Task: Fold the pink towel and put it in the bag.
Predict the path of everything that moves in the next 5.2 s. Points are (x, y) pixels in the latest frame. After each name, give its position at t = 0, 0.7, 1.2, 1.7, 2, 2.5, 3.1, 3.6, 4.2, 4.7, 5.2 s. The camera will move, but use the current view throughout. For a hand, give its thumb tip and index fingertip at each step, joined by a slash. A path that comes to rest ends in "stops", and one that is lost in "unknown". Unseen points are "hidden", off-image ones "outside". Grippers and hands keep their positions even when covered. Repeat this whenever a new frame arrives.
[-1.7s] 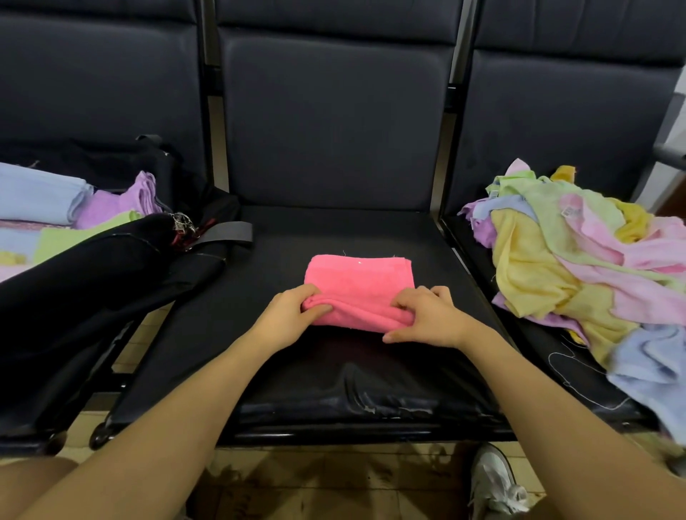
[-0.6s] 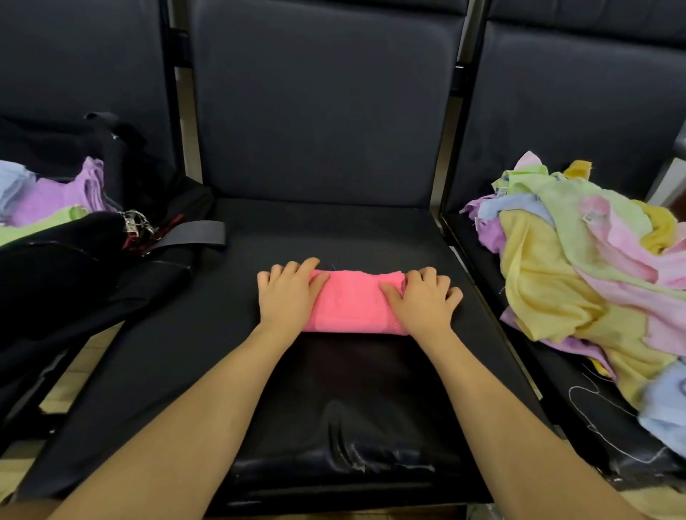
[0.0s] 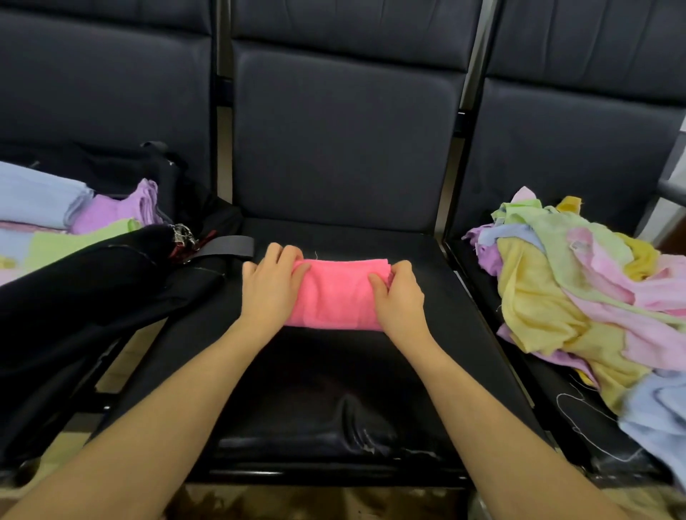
bright coral-pink towel: (337, 294) (145, 196) (139, 196) (154, 209) (158, 214) (107, 195) (122, 197) stops
light pink towel: (632, 281) (632, 281) (632, 281) (632, 281) (632, 281) (632, 281) (632, 281) (632, 281) (634, 292) (600, 298) (608, 304)
left hand: (300, 261)/(295, 258) (47, 146)/(50, 148) (75, 151)/(81, 156) (103, 175)/(106, 171) (118, 194)/(124, 180) (145, 165)/(154, 167) (437, 227)/(438, 208) (588, 273)/(593, 257) (613, 249)/(611, 264) (616, 253)/(576, 266) (643, 274)/(604, 274)
right hand: (374, 271)/(384, 276) (145, 145)/(160, 151) (136, 151)/(150, 156) (160, 173)/(161, 158) (164, 185)/(167, 178) (212, 187)/(219, 171) (488, 236)/(484, 249) (620, 288)/(626, 280) (664, 260)/(659, 256) (666, 272)/(650, 268) (645, 285)/(638, 283)

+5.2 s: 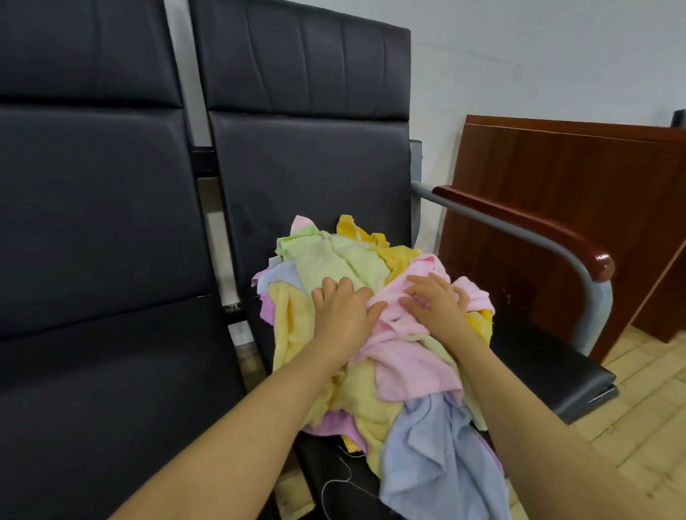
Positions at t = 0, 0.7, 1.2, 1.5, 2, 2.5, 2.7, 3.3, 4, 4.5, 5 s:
light pink towel: (405, 306) (325, 283) (23, 428) outside (91, 489) (79, 458) (53, 475) (40, 481) (90, 476) (122, 471) (67, 477)
left hand: (385, 294)/(367, 297) (244, 215)/(246, 238) outside outside outside outside outside outside outside (53, 463)/(47, 458) outside
right hand: (402, 296)/(400, 293) (324, 220)/(317, 223) outside outside (70, 497)/(85, 474) (81, 448)/(85, 412) (20, 475)/(19, 449) (13, 430)/outside (108, 432)/(94, 439) (145, 432)/(140, 422) (102, 401)/(85, 396)

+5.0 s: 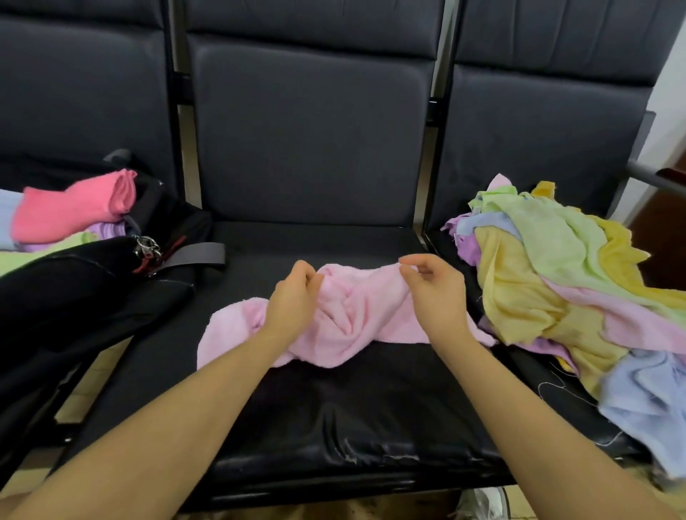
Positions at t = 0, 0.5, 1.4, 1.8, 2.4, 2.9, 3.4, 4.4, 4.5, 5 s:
light pink towel: (348, 314) (306, 297) (296, 308) (314, 300) (296, 311) (321, 278) (332, 220) (332, 279) (328, 273) (326, 220)
left hand: (317, 274)/(312, 285) (280, 204)/(278, 211) (291, 226)/(293, 229) (292, 239)/(296, 248) (236, 230)/(242, 204) (205, 128)/(190, 62) outside (332, 116)/(337, 122) (325, 108)/(322, 118) (216, 18)/outside
right hand: (407, 267)/(399, 261) (390, 204)/(381, 183) (316, 225)/(314, 234) (360, 214)/(354, 220) (389, 222)/(381, 220) (467, 111)/(470, 84) (572, 23)/outside (369, 106)/(362, 117) (370, 108)/(365, 116) (500, 53)/outside

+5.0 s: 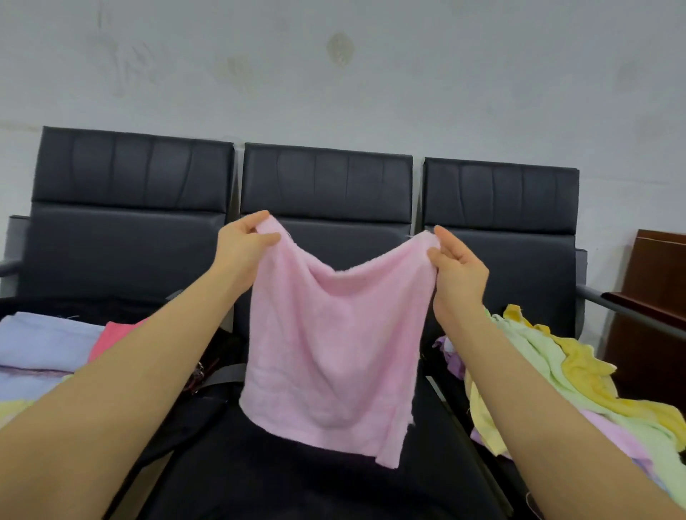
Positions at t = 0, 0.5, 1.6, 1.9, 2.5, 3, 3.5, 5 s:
light pink towel: (337, 348) (347, 336) (349, 336) (353, 365) (348, 337) (341, 314) (340, 412) (349, 444)
left hand: (277, 238)/(269, 215) (255, 236)/(241, 209) (250, 231)/(243, 239) (241, 247)/(243, 251) (263, 256)/(263, 263) (247, 291)/(248, 293) (252, 364)/(246, 369) (307, 428)/(301, 402)
right hand: (431, 254)/(437, 229) (458, 243)/(463, 224) (486, 239)/(479, 234) (484, 253)/(478, 249) (444, 255)/(440, 260) (444, 291)/(440, 292) (431, 355)/(428, 361) (384, 429)/(383, 402)

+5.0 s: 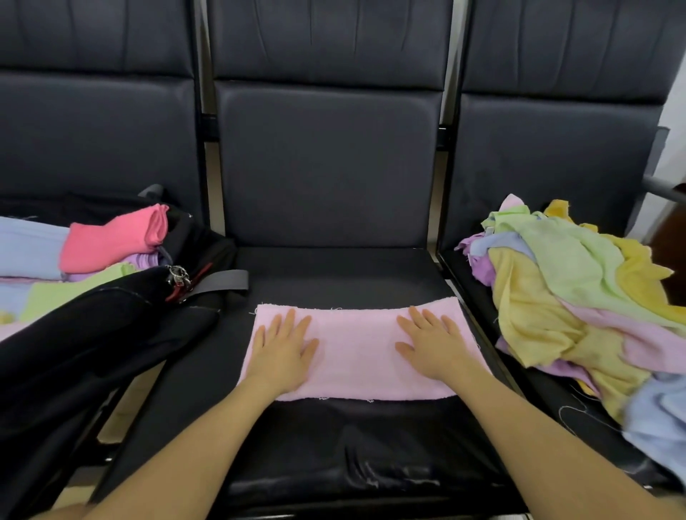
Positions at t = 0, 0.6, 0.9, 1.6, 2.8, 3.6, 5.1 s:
light pink towel: (359, 353) (356, 353) (337, 351) (367, 351) (356, 340) (361, 339) (361, 335)
left hand: (312, 337)/(305, 311) (276, 325)/(272, 303) (269, 302)/(266, 281) (362, 288)/(363, 283) (324, 335)/(325, 309) (349, 377)/(355, 368) (328, 341)/(320, 345)
right hand: (399, 338)/(398, 311) (379, 344)/(373, 319) (343, 353)/(341, 322) (402, 334)/(397, 315) (375, 324)/(370, 308) (399, 357)/(402, 350) (388, 378)/(399, 357)

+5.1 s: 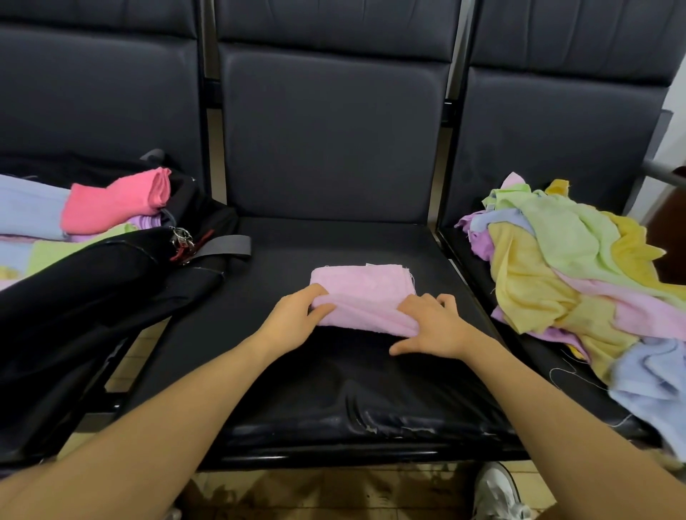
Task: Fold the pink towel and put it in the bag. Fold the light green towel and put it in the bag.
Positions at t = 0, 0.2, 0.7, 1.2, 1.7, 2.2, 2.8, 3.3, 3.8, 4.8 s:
light pink towel: (362, 299) (363, 301) (362, 301) (358, 306) (335, 284) (140, 200) (47, 219) (62, 228) (75, 224) (172, 214)
left hand: (329, 304)/(321, 309) (324, 299)/(320, 301) (319, 276)/(310, 273) (331, 284)/(314, 285) (295, 256)/(282, 258) (121, 175)/(105, 172) (40, 209)/(37, 212) (92, 225)/(103, 210) (91, 217)/(96, 200) (491, 240)/(488, 231)
right hand: (387, 341)/(398, 322) (396, 321)/(401, 313) (404, 288)/(412, 290) (383, 292)/(407, 288) (370, 260)/(382, 263) (202, 174)/(226, 179) (87, 189)/(112, 203) (107, 210)/(109, 177) (122, 210)/(137, 191) (539, 248)/(542, 242)

